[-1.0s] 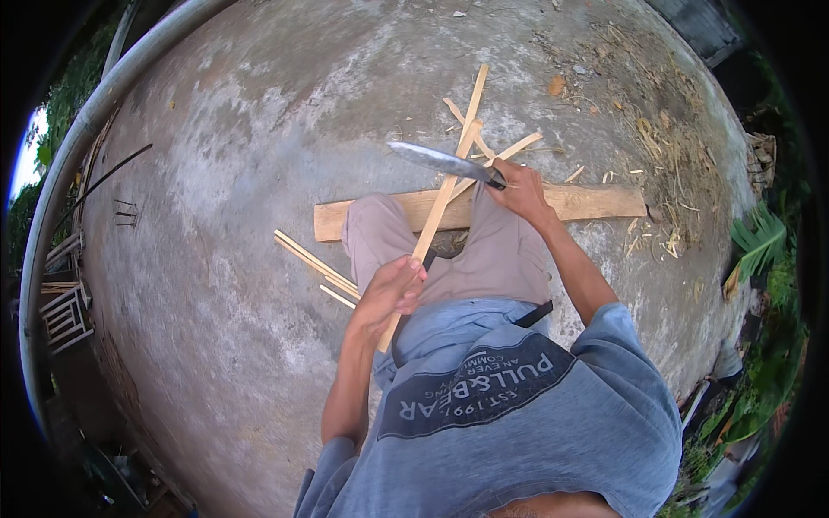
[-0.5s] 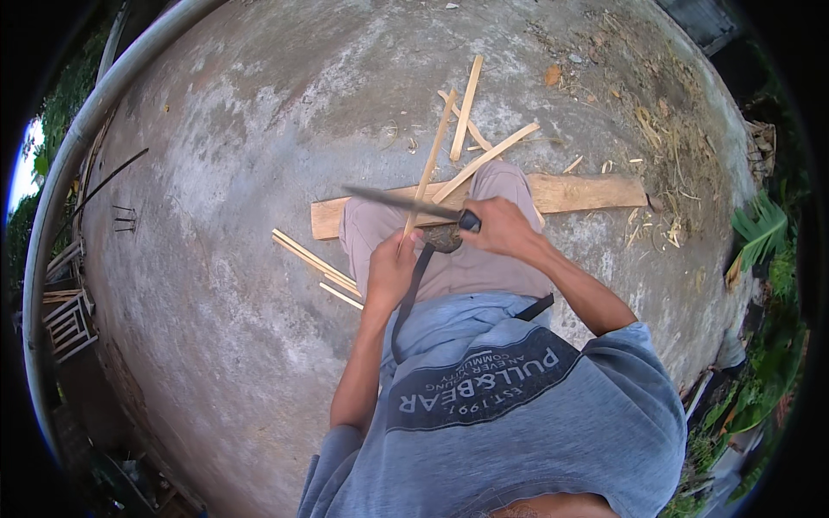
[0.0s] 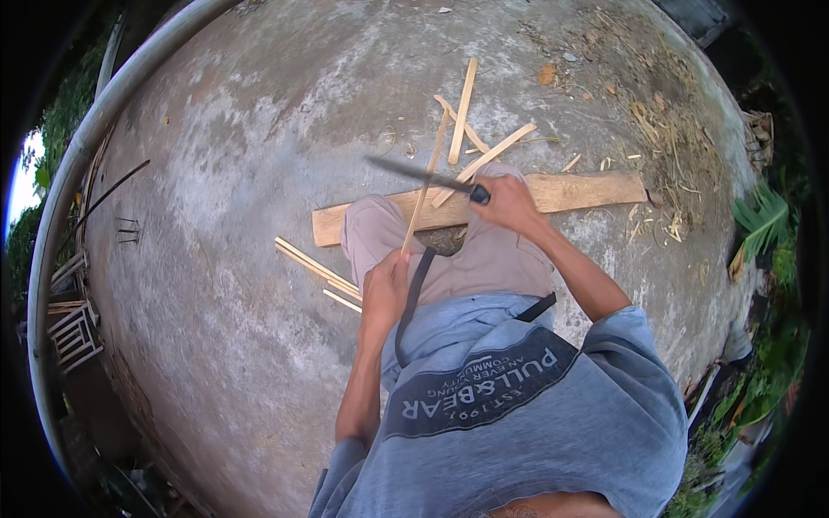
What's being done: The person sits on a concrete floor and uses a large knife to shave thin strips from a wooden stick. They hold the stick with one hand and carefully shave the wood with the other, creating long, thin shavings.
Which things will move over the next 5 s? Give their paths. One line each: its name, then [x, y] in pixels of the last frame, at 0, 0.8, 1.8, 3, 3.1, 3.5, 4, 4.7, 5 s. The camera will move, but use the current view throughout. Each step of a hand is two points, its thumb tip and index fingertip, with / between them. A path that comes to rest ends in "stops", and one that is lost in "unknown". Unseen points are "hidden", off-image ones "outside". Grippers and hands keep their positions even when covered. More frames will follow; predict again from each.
large knife with black handle: [431, 179] [455, 158] [522, 155] [430, 185] [446, 172] [405, 193] [407, 219] [515, 130] [470, 149]
long flat wooden stick: [413, 223] [411, 230] [431, 219] [381, 164] [380, 171] [393, 194] [407, 208] [403, 245] [399, 227]
left hand: [406, 255]/[409, 254] [403, 256]/[398, 253] [401, 267]/[400, 283] [404, 186]/[413, 185] [387, 182]/[405, 187] [396, 202]/[411, 219] [403, 230]/[410, 250] [395, 280]/[398, 282] [397, 250]/[388, 239]
right hand: [474, 205]/[479, 193] [476, 191]/[482, 179] [510, 165]/[515, 168] [417, 210]/[423, 220] [430, 200]/[439, 208] [454, 209]/[457, 196] [464, 222]/[464, 203] [504, 154]/[512, 163] [462, 182]/[472, 186]

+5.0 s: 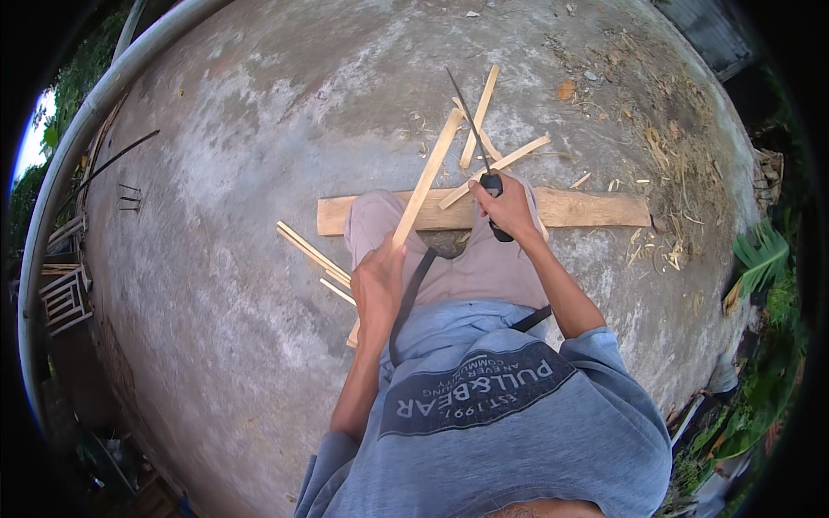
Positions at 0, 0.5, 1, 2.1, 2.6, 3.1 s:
large knife with black handle: [483, 155] [408, 216] [525, 146] [511, 182] [500, 143] [428, 221]
long flat wooden stick: [405, 225] [404, 210] [407, 224] [401, 244] [417, 249] [413, 241]
left hand: [401, 248]/[393, 237] [405, 236]/[406, 229] [398, 260]/[395, 249] [392, 265]/[387, 253] [405, 269]/[396, 248] [416, 229]/[425, 244]
right hand: [471, 188]/[481, 192] [454, 235]/[461, 222] [510, 167]/[517, 169] [506, 196]/[515, 195] [476, 170]/[478, 173] [473, 243]/[480, 231]

